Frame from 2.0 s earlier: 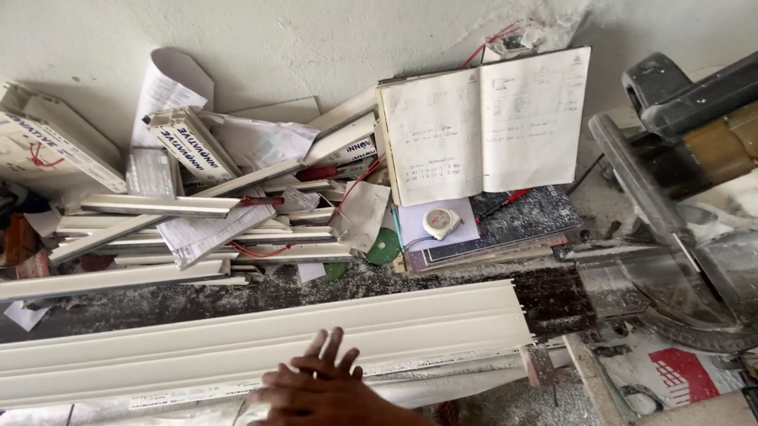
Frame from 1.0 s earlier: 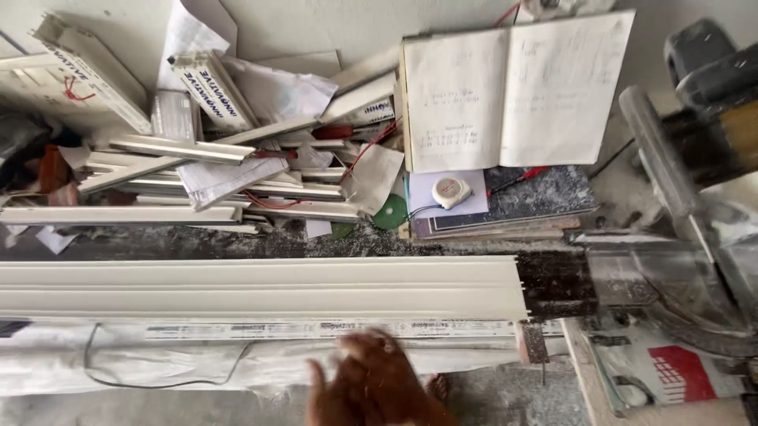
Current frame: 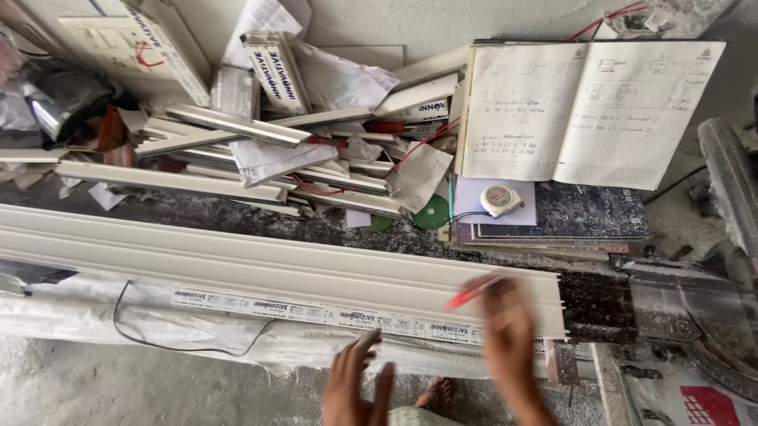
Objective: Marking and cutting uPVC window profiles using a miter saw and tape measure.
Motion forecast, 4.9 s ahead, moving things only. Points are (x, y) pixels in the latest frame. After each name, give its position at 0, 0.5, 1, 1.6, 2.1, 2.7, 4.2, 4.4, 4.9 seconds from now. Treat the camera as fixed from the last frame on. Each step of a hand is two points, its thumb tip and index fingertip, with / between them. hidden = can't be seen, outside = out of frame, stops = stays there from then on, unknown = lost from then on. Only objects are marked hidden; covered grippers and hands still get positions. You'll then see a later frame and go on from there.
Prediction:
black marker pen with red end: (478, 288) (491, 374) (557, 297) (517, 316) (518, 315) (521, 317) (196, 295) (145, 291) (128, 290)
red marker cap: (458, 299) (428, 285) (405, 273) (406, 244) (406, 240) (406, 242) (46, 200) (46, 205) (33, 205)
left hand: (386, 366)/(377, 342) (465, 383)/(459, 375) (431, 290)/(427, 281) (430, 269)/(423, 257) (429, 265)/(424, 252) (431, 266)/(424, 254) (81, 222)/(85, 217) (83, 223)/(87, 220) (76, 222)/(77, 218)
right hand: (485, 299)/(474, 294) (465, 338)/(442, 354) (534, 278)/(509, 281) (490, 299)/(494, 301) (490, 299)/(495, 302) (494, 297)/(499, 301) (187, 279)/(192, 280) (134, 279)/(140, 277) (121, 279)/(124, 281)

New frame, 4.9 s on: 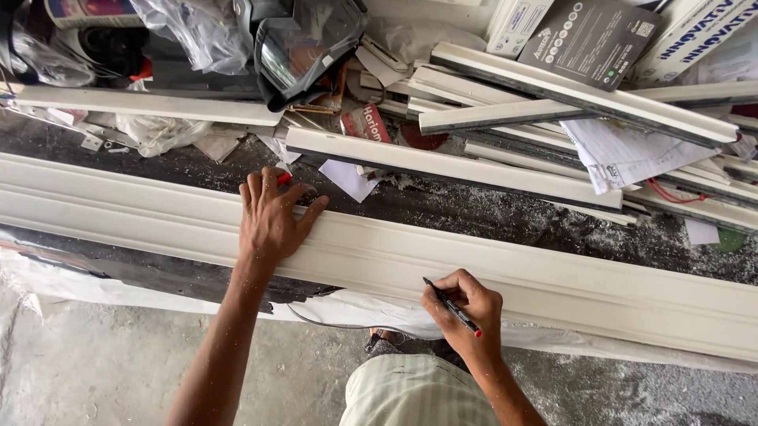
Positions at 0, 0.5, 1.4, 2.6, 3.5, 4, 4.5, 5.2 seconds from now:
black marker pen with red end: (454, 308) (457, 310) (471, 306) (61, 227) (78, 228) (94, 225) outside (130, 342)
red marker cap: (283, 179) (284, 179) (280, 183) outside outside outside outside (67, 323)
left hand: (328, 201)/(308, 189) (328, 201)/(308, 188) (320, 201)/(299, 192) (22, 197)/(31, 176) outside/(10, 169) outside outside (117, 339)/(138, 326)
right hand: (428, 289)/(436, 292) (432, 289)/(440, 291) (441, 285)/(447, 290) (50, 221)/(55, 220) (68, 220)/(75, 220) (85, 224)/(90, 223) outside (148, 335)/(170, 318)

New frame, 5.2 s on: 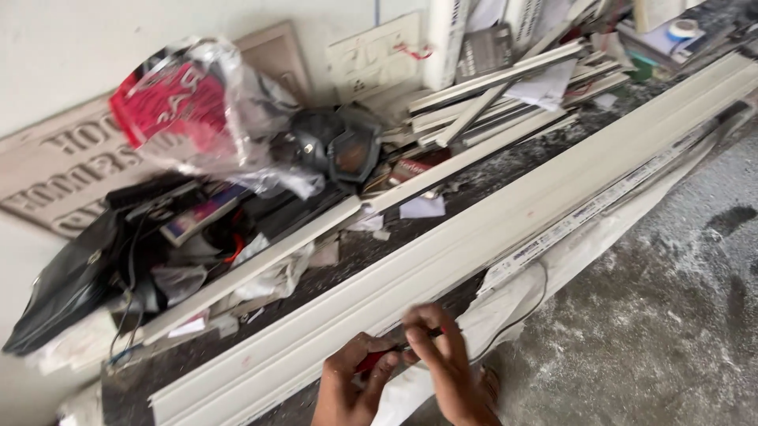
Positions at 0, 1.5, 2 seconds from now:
black marker pen with red end: (409, 344) (686, 44) (664, 19)
red marker cap: (370, 361) (685, 26) (674, 9)
left hand: (398, 356)/(397, 346) (582, 134)/(578, 132) (540, 187)/(535, 187)
right hand: (413, 332)/(405, 333) (686, 44)/(681, 47) (670, 24)/(669, 27)

